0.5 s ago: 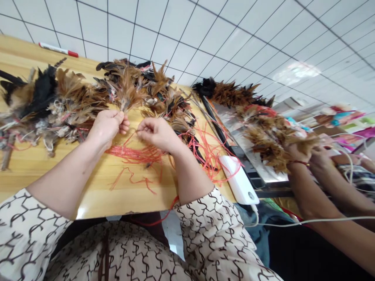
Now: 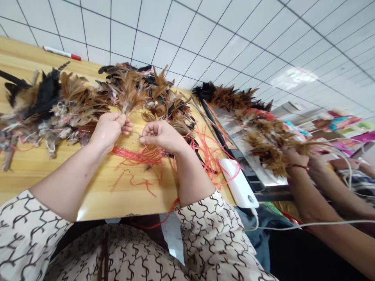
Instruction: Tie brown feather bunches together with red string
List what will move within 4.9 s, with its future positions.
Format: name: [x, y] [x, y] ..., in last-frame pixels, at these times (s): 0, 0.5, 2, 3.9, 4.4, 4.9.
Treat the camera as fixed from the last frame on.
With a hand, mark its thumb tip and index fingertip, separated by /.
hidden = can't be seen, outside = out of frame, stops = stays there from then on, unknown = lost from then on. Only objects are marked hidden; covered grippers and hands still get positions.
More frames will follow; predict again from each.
small brown feather bunch: [131, 99] [140, 106] [132, 100] [143, 108] [153, 113] [156, 114]
thin pale orange string: [138, 136] [137, 127] hidden hidden hidden hidden
left hand: [125, 116]/[130, 121] [133, 123]/[137, 128] [126, 118]/[131, 122] [134, 123]/[136, 132] [140, 129]/[141, 135] [143, 124]/[142, 132]
right hand: [135, 143]/[144, 138] [133, 120]/[143, 124] [150, 164]/[150, 170] [132, 117]/[142, 123] [136, 117]/[142, 130] [136, 113]/[145, 125]

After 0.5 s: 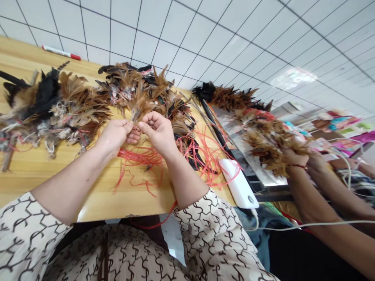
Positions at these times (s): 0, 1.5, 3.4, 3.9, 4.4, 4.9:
small brown feather bunch: [140, 106] [132, 100] [143, 108] [153, 113] [156, 114] [155, 116]
left hand: [132, 123]/[137, 128] [126, 118]/[131, 122] [134, 123]/[136, 132] [140, 129]/[141, 136] [143, 124]/[142, 133] [134, 126]/[137, 131]
right hand: [133, 120]/[143, 124] [150, 164]/[149, 170] [132, 118]/[142, 123] [136, 118]/[142, 131] [136, 114]/[145, 126] [133, 114]/[143, 123]

